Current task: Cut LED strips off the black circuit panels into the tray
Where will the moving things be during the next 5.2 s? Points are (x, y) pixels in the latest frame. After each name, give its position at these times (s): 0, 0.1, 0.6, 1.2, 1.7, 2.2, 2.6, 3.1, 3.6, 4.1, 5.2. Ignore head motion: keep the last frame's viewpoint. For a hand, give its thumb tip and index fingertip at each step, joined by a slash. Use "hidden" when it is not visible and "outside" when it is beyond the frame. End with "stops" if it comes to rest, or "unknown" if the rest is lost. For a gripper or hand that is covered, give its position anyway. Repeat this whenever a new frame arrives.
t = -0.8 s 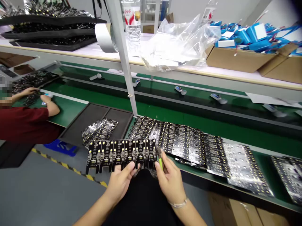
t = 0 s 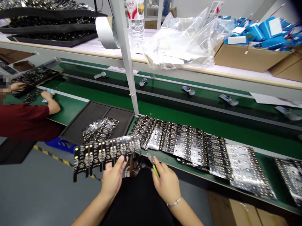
green-handled cutting pliers: (153, 165) (154, 168) (163, 188) (166, 191) (172, 169) (166, 172) (167, 182) (168, 182) (152, 166) (156, 169) (153, 175)
black LED circuit panel: (108, 155) (97, 153) (97, 132) (103, 134) stops
black LED circuit panel: (139, 128) (139, 128) (139, 128) (139, 128) (138, 172) (133, 184) (132, 188) (121, 180) (115, 163) (114, 167) (108, 173)
left hand: (124, 156)/(119, 155) (113, 154)/(110, 154) (89, 134)/(89, 130) (144, 137)/(137, 128) (131, 183)/(136, 162) (126, 199)/(132, 172) (124, 201)/(129, 176) (117, 185)/(117, 170) (125, 166)/(131, 180) (128, 172)/(134, 186) (127, 171)/(136, 180)
right hand: (155, 170)/(154, 157) (156, 172)/(154, 160) (167, 193)/(163, 184) (169, 194)/(165, 185) (172, 174)/(172, 158) (168, 177)/(165, 162) (170, 186)/(165, 170) (171, 187)/(166, 173) (150, 172)/(152, 155) (154, 174)/(156, 157) (153, 181)/(151, 165)

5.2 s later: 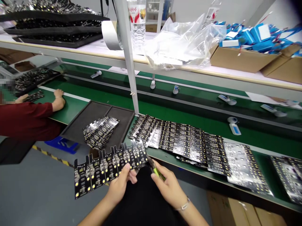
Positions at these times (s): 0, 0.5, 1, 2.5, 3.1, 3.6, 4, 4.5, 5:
green-handled cutting pliers: (154, 168) (164, 178) (168, 188) (165, 160) (164, 165) (152, 163) (154, 159) (148, 151) (157, 146)
black LED circuit panel: (111, 167) (111, 148) (103, 127) (105, 131) stops
black LED circuit panel: hidden (137, 127) (137, 127) (136, 163) (134, 165) (123, 174) (121, 154) (128, 158) (118, 149)
left hand: (129, 164)/(137, 174) (110, 157)/(109, 155) (115, 125)/(112, 121) (120, 176)/(126, 153) (117, 178)/(124, 153) (115, 186)/(119, 160) (120, 170)/(112, 147) (128, 168)/(130, 162) (124, 157)/(126, 159)
right hand: (154, 175)/(152, 159) (166, 180)/(163, 172) (171, 192)/(169, 183) (164, 164)/(163, 151) (165, 170)/(162, 157) (160, 167)/(153, 158) (150, 168)/(149, 164) (146, 153)/(145, 147) (154, 151)/(154, 140)

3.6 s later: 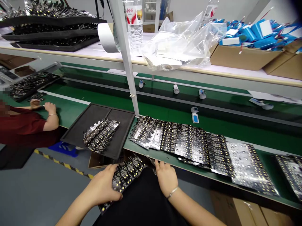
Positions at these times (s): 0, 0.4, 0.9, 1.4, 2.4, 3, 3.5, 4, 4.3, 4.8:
green-handled cutting pliers: (154, 166) (156, 163) (148, 156) (158, 150) (154, 164) (150, 161) (152, 167) (152, 155) stops
black LED circuit panel: (124, 180) (121, 159) (129, 164) (118, 155) (110, 159) (103, 162) (95, 165) (105, 166) (111, 167) (114, 165)
left hand: (116, 192)/(119, 165) (120, 176)/(111, 152) (129, 174)/(131, 167) (124, 163)/(126, 165) (120, 161)/(119, 164) (112, 166)/(113, 168) (110, 165)/(110, 169) unknown
right hand: (162, 170)/(154, 161) (152, 172)/(150, 167) (146, 159)/(145, 152) (155, 156)/(155, 143) (151, 167)/(150, 154) (149, 166)/(147, 152) (152, 170)/(150, 157) (149, 159)/(150, 145) (150, 159)/(150, 146) (147, 159)/(148, 147)

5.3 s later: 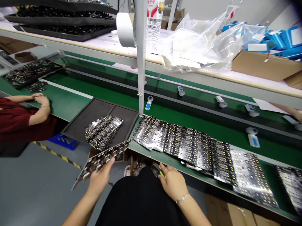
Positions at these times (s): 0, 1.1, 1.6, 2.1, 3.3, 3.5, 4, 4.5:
green-handled cutting pliers: (160, 171) (170, 184) (180, 168) (172, 174) (164, 163) (163, 165) (157, 166) (165, 173)
black LED circuit panel: (102, 161) (110, 134) (110, 134) (110, 134) (110, 134) (110, 134) (110, 134) hidden
black LED circuit panel: (145, 129) (154, 128) (154, 176) (142, 184) (126, 163) (124, 168) (116, 166) (101, 139)
left hand: (115, 159)/(111, 156) (153, 137)/(149, 128) (135, 187)/(143, 165) (125, 197)/(134, 171) (142, 167)/(148, 181) (144, 169)/(149, 182) (138, 163)/(144, 171) (105, 150)/(103, 147)
right hand: (161, 174)/(160, 163) (170, 187)/(170, 178) (180, 172)/(179, 157) (172, 177)/(168, 164) (163, 167)/(163, 153) (162, 167)/(163, 153) (156, 170)/(153, 157) (166, 176)/(165, 167)

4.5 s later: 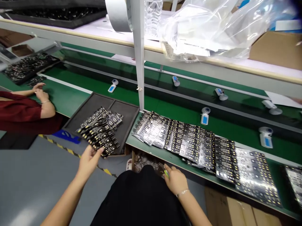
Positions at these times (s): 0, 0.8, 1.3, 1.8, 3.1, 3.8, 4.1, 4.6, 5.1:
green-handled cutting pliers: (165, 171) (170, 184) (181, 170) (175, 180) (157, 172) (164, 174) (162, 176) (169, 181) (170, 187)
black LED circuit panel: (98, 138) (108, 130) (108, 130) (108, 130) (108, 130) (108, 130) (108, 130) (108, 130) hidden
black LED circuit panel: (143, 124) (144, 125) (152, 161) (141, 193) (118, 169) (116, 175) (116, 177) (109, 154) (105, 128)
left hand: (103, 148)/(102, 145) (157, 138)/(149, 125) (148, 163)/(147, 143) (132, 198)/(133, 167) (131, 169)/(125, 170) unknown
right hand: (166, 174)/(165, 165) (171, 187)/(170, 176) (180, 175)/(182, 160) (176, 186)/(170, 169) (155, 176)/(155, 158) (161, 177)/(160, 160) (159, 181)/(157, 164) (170, 184)/(168, 174) (172, 191)/(170, 182)

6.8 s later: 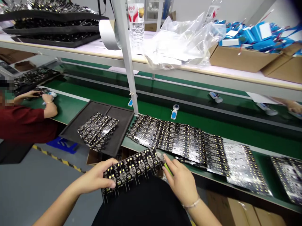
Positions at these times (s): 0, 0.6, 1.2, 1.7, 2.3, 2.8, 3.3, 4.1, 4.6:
green-handled cutting pliers: (165, 165) (160, 169) (154, 160) (148, 159) (149, 165) (150, 168) (150, 169) (167, 185) (170, 188)
black LED circuit panel: (131, 172) (124, 169) (102, 157) (109, 165) (108, 170) (110, 171) (104, 168) (102, 128) (104, 131)
black LED circuit panel: hidden hidden hidden hidden hidden (134, 128) (134, 128) (134, 128) (142, 125)
left hand: (114, 184)/(118, 172) (108, 180)/(111, 168) (120, 161)/(120, 172) (136, 164)/(141, 176) (137, 165)/(142, 176) (139, 163)/(145, 173) (132, 157)/(136, 167) (107, 128)/(104, 123) (142, 131)/(141, 128)
right hand: (167, 167)/(165, 155) (162, 172)/(158, 160) (152, 164)/(152, 153) (147, 163)/(148, 150) (146, 169)/(147, 155) (151, 173)/(152, 158) (152, 170)/(150, 158) (168, 188)/(166, 180) (171, 190)/(169, 181)

